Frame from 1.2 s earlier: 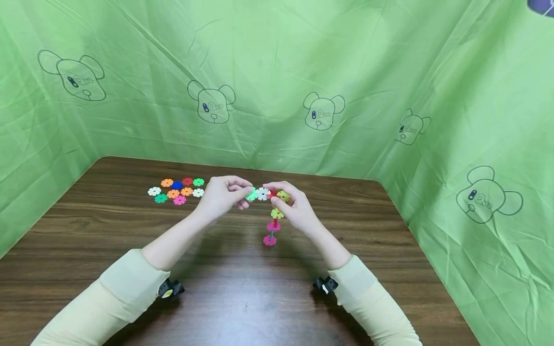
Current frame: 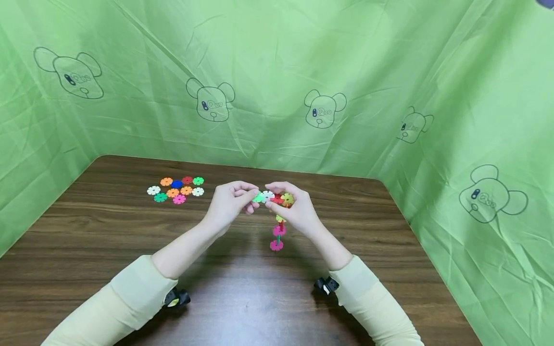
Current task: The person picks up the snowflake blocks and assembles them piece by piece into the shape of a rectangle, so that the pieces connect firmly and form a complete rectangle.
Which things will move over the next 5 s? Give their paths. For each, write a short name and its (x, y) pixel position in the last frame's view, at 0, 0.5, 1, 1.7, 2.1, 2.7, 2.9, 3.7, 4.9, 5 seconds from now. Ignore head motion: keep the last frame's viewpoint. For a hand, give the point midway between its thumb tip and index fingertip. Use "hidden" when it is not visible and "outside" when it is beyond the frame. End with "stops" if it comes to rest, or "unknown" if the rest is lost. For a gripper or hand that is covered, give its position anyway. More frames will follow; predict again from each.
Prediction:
multicolored snowflake block chain: (280, 217) (286, 219) (288, 222) (292, 221) (294, 222) (291, 223) (291, 223) (291, 223) (286, 223) (286, 224)
light green snowflake block: (259, 197) (260, 194) (265, 196) (270, 196) (270, 198) (270, 197) (269, 196) (266, 198) (261, 200) (261, 200)
pink snowflake block: (179, 199) (179, 199) (179, 199) (179, 199) (180, 202) (180, 200) (183, 196) (212, 187) (248, 196) (248, 196)
left hand: (257, 191) (241, 187) (199, 188) (175, 198) (176, 202) (176, 201) (181, 196) (211, 185) (247, 194) (248, 194)

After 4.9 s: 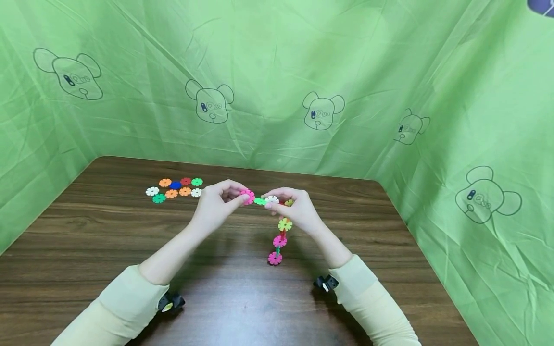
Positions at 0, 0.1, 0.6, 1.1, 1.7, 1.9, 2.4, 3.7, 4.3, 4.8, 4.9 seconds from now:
multicolored snowflake block chain: (285, 224) (284, 224) (283, 222) (281, 225) (271, 229) (269, 227) (270, 226) (275, 232) (272, 236) stops
light green snowflake block: (260, 201) (260, 201) (260, 201) (259, 203) (260, 201) (265, 199) (275, 197) (289, 207) (288, 212) stops
pink snowflake block: (248, 196) (248, 196) (249, 198) (249, 201) (250, 195) (258, 192) (271, 189) (288, 199) (288, 203) stops
dark green snowflake block: (158, 198) (158, 198) (158, 198) (158, 198) (158, 198) (158, 198) hidden (160, 201) (156, 202) (178, 195) (183, 194)
left hand: (246, 195) (247, 195) (248, 198) (248, 200) (247, 192) (239, 190) (199, 182) (158, 199) (155, 196) (175, 192) (180, 191)
right hand: (263, 202) (263, 202) (262, 202) (261, 204) (262, 205) (267, 205) (276, 201) (284, 207) stops

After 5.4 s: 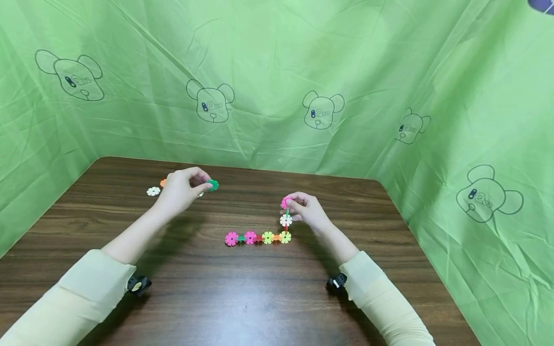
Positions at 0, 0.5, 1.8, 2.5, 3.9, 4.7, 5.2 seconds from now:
multicolored snowflake block chain: (269, 237) (269, 237) (260, 239) stops
dark green snowflake block: (213, 185) (243, 192) (271, 205) stops
left hand: (208, 184) (239, 192) (267, 205) (267, 206) (247, 197) (205, 189) (197, 193)

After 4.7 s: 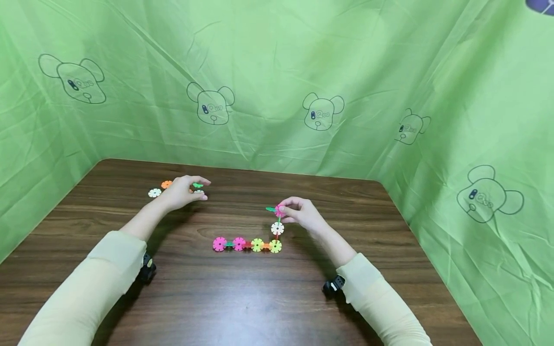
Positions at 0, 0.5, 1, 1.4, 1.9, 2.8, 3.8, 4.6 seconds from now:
white snowflake block: (199, 194) (199, 195) (199, 195) (200, 196) (212, 193) (243, 203) (259, 207) (259, 209)

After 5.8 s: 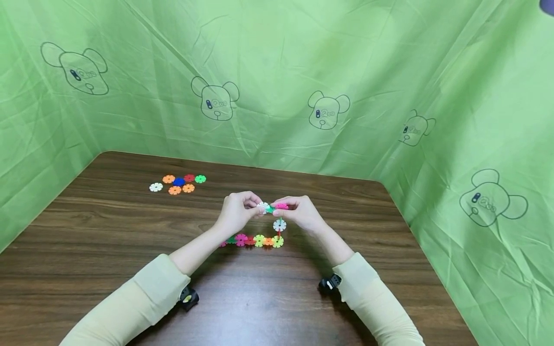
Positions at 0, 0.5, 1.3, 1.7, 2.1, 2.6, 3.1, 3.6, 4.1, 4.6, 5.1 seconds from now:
multicolored snowflake block chain: (261, 240) (259, 241) (261, 240) (261, 240) (261, 240) (261, 240) (261, 239) (261, 239) (262, 238) (262, 233) (261, 225)
orange snowflake block: (175, 190) (175, 190) (175, 190) (175, 190) (175, 190) (180, 192) (181, 193) (197, 193) (219, 193) (240, 198) (251, 197)
left hand: (262, 209) (256, 200) (202, 185) (178, 184) (171, 189) (176, 192) (180, 191) (196, 189) (217, 189) (238, 194) (248, 194)

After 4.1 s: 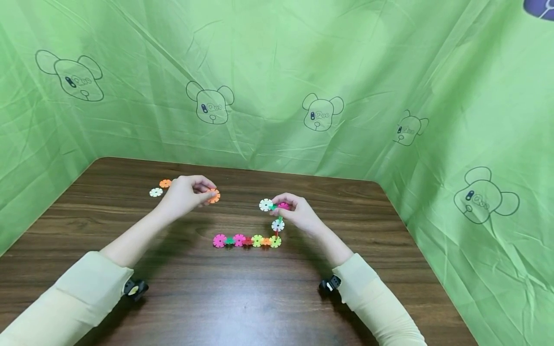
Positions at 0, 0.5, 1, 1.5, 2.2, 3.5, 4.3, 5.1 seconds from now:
multicolored snowflake block chain: (259, 240) (258, 235) (257, 227) (257, 226) stops
orange snowflake block: (214, 196) (235, 200) (246, 199) (251, 200) (253, 204) stops
left hand: (213, 192) (234, 197) (245, 197) (249, 196) (251, 201) (251, 202) (245, 198) (206, 190)
right hand: (272, 208) (270, 207) (268, 207) (266, 208) (263, 208) (262, 208) stops

